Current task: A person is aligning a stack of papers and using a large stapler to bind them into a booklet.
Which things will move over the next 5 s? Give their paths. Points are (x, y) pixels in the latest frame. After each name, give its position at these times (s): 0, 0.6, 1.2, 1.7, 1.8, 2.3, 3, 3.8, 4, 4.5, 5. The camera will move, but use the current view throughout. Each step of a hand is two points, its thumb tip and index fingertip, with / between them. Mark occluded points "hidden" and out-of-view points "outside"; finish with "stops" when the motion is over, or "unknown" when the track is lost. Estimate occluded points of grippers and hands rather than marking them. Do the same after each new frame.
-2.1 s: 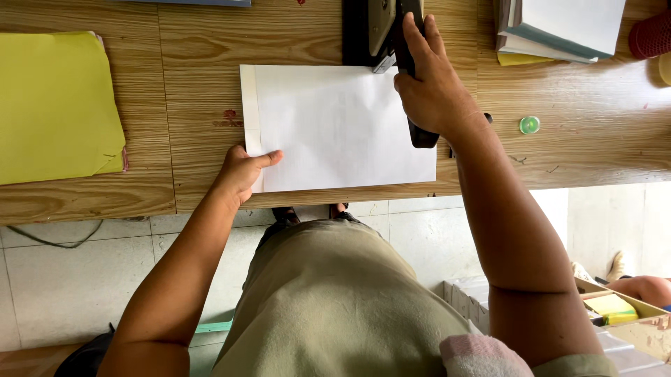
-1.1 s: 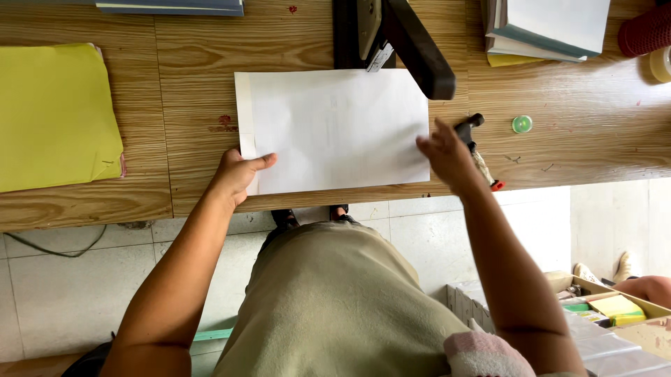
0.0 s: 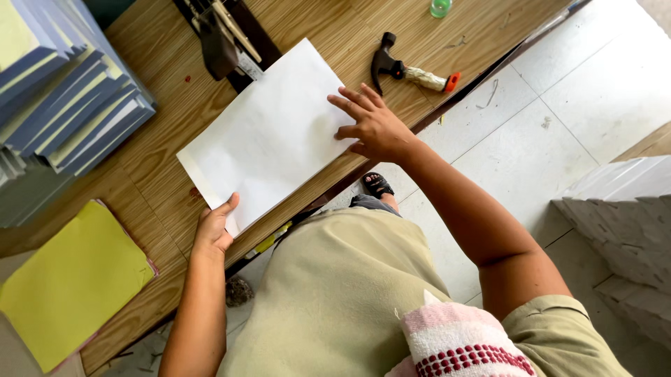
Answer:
white paper stack with pink sheets and tan backing: (267, 134) (270, 148) (233, 220) (162, 237) (159, 239) (163, 237) (139, 246) (117, 262) (122, 264) (146, 250) (83, 265)
left hand: (240, 194)/(233, 196) (235, 201)/(230, 198) (191, 269)/(194, 255) (150, 307)/(129, 312) (139, 309)/(122, 318) (169, 299)/(151, 305) (98, 333)/(63, 326) (114, 284)/(103, 277) (113, 284)/(101, 277) (113, 283)/(110, 274) (82, 344)/(26, 344)
right hand: (349, 153)/(338, 139) (367, 107)/(350, 83) (277, 159)/(261, 161) (186, 154)/(194, 148) (184, 152)/(191, 149) (187, 184)/(185, 176) (191, 186)/(186, 176) (137, 210)/(51, 166) (141, 237)/(56, 217) (157, 231)/(141, 220) (112, 201)/(112, 192)

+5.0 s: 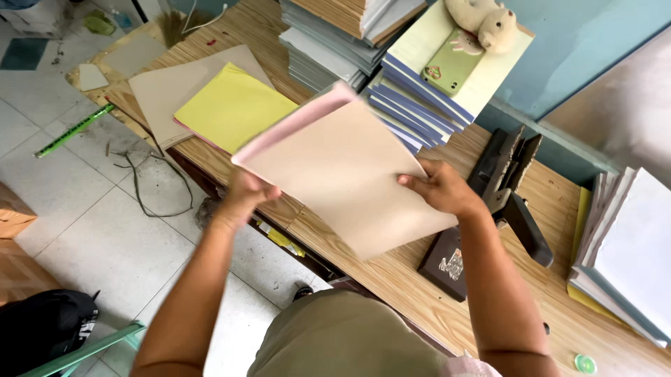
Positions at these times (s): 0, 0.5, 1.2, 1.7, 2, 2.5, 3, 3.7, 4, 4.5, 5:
white paper stack with pink sheets and tan backing: (346, 173) (367, 166) (371, 171) (370, 171) (365, 157) (357, 172) (324, 231) (317, 241) (320, 240) (330, 242) (331, 243)
left hand: (291, 191)/(272, 145) (324, 177)/(314, 164) (329, 182)/(319, 175) (330, 176)/(322, 169) (327, 164)/(319, 154) (321, 173)/(315, 165) (224, 229)/(277, 237) (271, 267)/(263, 264) (267, 260)/(261, 256) (278, 255)/(273, 250) (280, 255)/(273, 249)
right hand: (399, 182)/(400, 176) (375, 193)/(378, 190) (377, 202)/(382, 198) (380, 195)/(379, 192) (387, 193)/(389, 198) (385, 193)/(391, 191) (340, 274)/(334, 246) (378, 243)/(397, 211) (373, 225)/(385, 217) (383, 244)/(384, 244) (382, 244)/(384, 245)

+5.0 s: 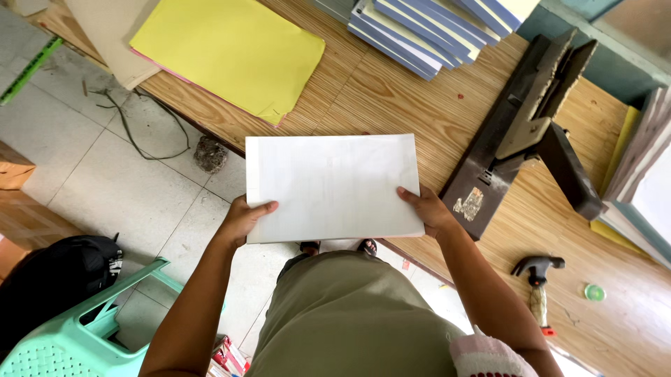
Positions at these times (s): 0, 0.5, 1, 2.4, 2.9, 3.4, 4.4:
white paper stack with pink sheets and tan backing: (333, 188) (391, 180) (386, 172) (335, 173) (335, 173) (345, 160) (354, 146)
left hand: (279, 205)/(271, 198) (329, 180)/(323, 171) (320, 164)/(314, 156) (281, 189)/(276, 183) (278, 193)/(274, 190) (345, 183)/(351, 136) (347, 145)/(355, 132)
right hand: (391, 188)/(393, 187) (455, 206)/(457, 207) (452, 201)/(454, 202) (372, 141)/(370, 125) (377, 213)/(359, 190) (392, 165)/(382, 150) (403, 172)/(421, 153)

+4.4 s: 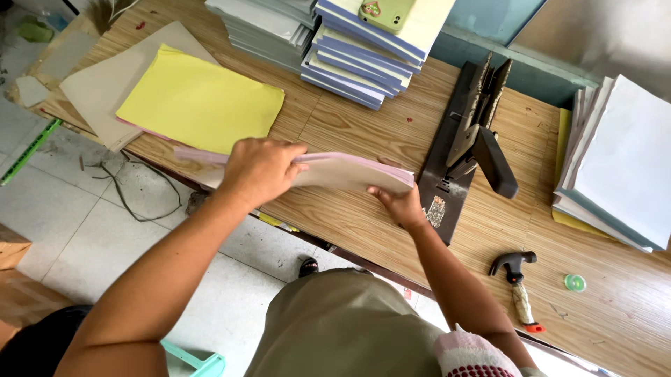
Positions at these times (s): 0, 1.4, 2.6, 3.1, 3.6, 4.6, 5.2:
white paper stack with pink sheets and tan backing: (309, 171) (310, 179) (326, 169) (327, 169) (322, 168) (311, 168) (313, 163)
left hand: (298, 168)/(305, 157) (254, 202)/(239, 185) (275, 195)/(260, 178) (276, 198)/(259, 181) (268, 196)/(258, 180) (267, 191)/(259, 179) (251, 188)/(239, 177)
right hand: (359, 189)/(373, 170) (362, 182)/(372, 169) (373, 163)/(385, 150) (375, 166)/(385, 152) (388, 147)/(444, 106) (333, 165)/(323, 120) (372, 154)/(381, 118)

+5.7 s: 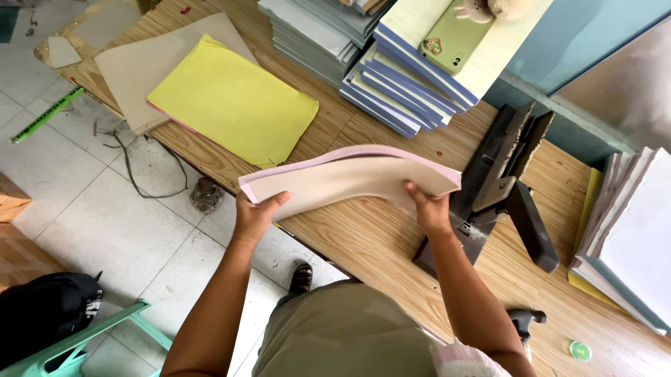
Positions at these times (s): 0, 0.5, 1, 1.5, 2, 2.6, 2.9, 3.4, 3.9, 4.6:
white paper stack with pink sheets and tan backing: (349, 176) (348, 185) (347, 184) (347, 184) (343, 186) (353, 127) (365, 145) (372, 157) (372, 150) (374, 170)
left hand: (293, 195)/(281, 180) (291, 202)/(276, 181) (287, 198)/(275, 180) (287, 190)/(278, 174) (290, 194)/(278, 180) (300, 155)/(292, 144) (317, 162)/(308, 155) (320, 173)/(310, 168) (321, 179)/(313, 176) (328, 179)/(314, 159)
right hand: (404, 178)/(415, 168) (397, 195)/(408, 181) (410, 192)/(422, 172) (418, 179)/(432, 158) (346, 177)/(338, 165) (386, 151)/(387, 144) (389, 170)/(387, 165) (379, 183)/(383, 179) (381, 188)/(386, 182) (378, 191)/(383, 185)

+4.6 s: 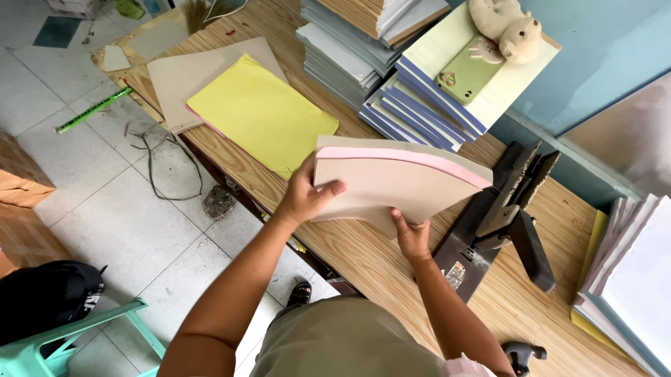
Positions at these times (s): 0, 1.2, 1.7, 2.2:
white paper stack with pink sheets and tan backing: (390, 183) (350, 162) (333, 233) (332, 237)
left hand: (348, 184)/(337, 165) (305, 152)/(296, 137) (285, 254)/(286, 258) (294, 270)/(284, 270)
right hand: (391, 206)/(396, 201) (396, 204)/(408, 206) (360, 260)/(348, 248) (359, 266)/(348, 251)

